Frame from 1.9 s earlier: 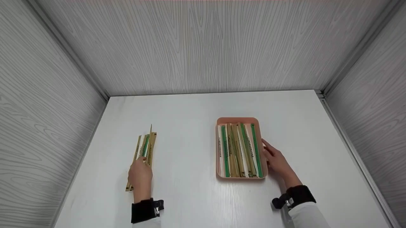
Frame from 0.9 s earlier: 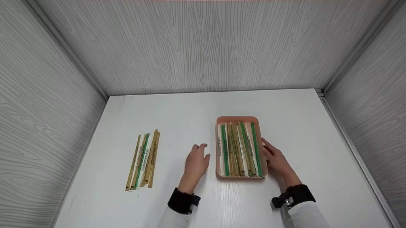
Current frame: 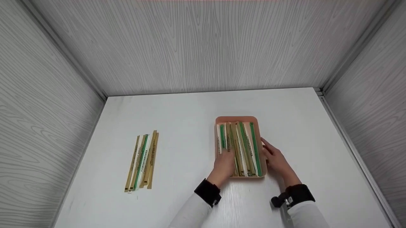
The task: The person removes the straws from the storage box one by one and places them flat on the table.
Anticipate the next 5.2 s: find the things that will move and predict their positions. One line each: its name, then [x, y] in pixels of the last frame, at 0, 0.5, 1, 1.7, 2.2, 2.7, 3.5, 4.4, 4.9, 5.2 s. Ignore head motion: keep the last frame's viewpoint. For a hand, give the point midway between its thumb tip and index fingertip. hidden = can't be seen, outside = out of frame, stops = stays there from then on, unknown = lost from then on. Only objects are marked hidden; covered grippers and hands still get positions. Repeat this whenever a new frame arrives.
tan paper-wrapped straw: [229, 149] [228, 148] [227, 146] [204, 138] [180, 143] [150, 154] [142, 162] stops
left hand: [228, 152] [227, 153] [225, 146] [196, 144] [172, 153] [143, 163] [133, 167] [201, 142] [213, 142] [213, 142]

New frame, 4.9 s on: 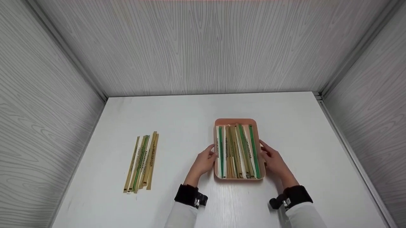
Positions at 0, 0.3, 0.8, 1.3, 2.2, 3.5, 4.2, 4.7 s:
tan paper-wrapped straw: [246, 151] [246, 151] [246, 151] [246, 151] [246, 150] [258, 137] [298, 147] [304, 148]
right hand: [257, 141] [256, 142] [256, 141] [244, 148] [245, 159] [257, 145] [297, 152] [304, 153]

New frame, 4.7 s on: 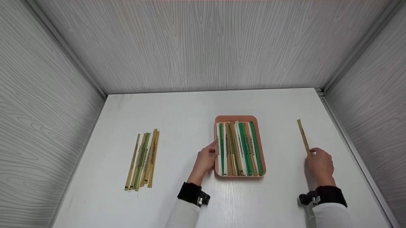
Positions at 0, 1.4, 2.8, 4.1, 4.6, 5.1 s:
white paper-wrapped straw: [249, 148] [246, 148] [246, 141] [299, 146] stops
right hand: [307, 150] [239, 147] [247, 145] [299, 149] [299, 146] [250, 144]

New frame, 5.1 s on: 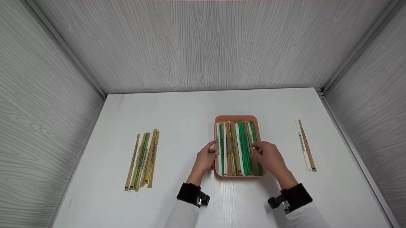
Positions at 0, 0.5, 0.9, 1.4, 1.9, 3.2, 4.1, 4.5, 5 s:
green paper-wrapped straw: [247, 148] [247, 148] [246, 147] [245, 147] [247, 146] [303, 142] [310, 147] stops
right hand: [250, 145] [241, 151] [243, 151] [242, 150] [244, 145] [301, 145] [298, 140] [263, 142] [250, 156]

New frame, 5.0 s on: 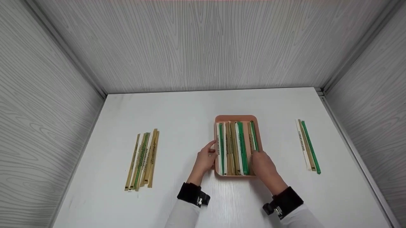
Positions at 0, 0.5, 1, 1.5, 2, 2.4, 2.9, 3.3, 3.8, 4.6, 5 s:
green paper-wrapped straw: [256, 147] [253, 147] [249, 147] [249, 147] [247, 147] [248, 147] [248, 146] [252, 138] [292, 140] [301, 146] [301, 147]
right hand: [250, 156] [250, 157] [248, 153] [247, 151] [247, 151] [248, 156] [249, 158] [254, 147] [294, 149] [292, 146] [258, 146]

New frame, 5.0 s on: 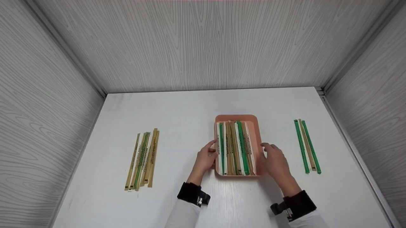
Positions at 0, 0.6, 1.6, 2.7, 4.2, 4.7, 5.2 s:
white paper-wrapped straw: [251, 147] [251, 147] [250, 146] [280, 138] [299, 150] stops
right hand: [258, 146] [249, 150] [249, 153] [282, 147] [273, 147] [247, 151] [248, 155]

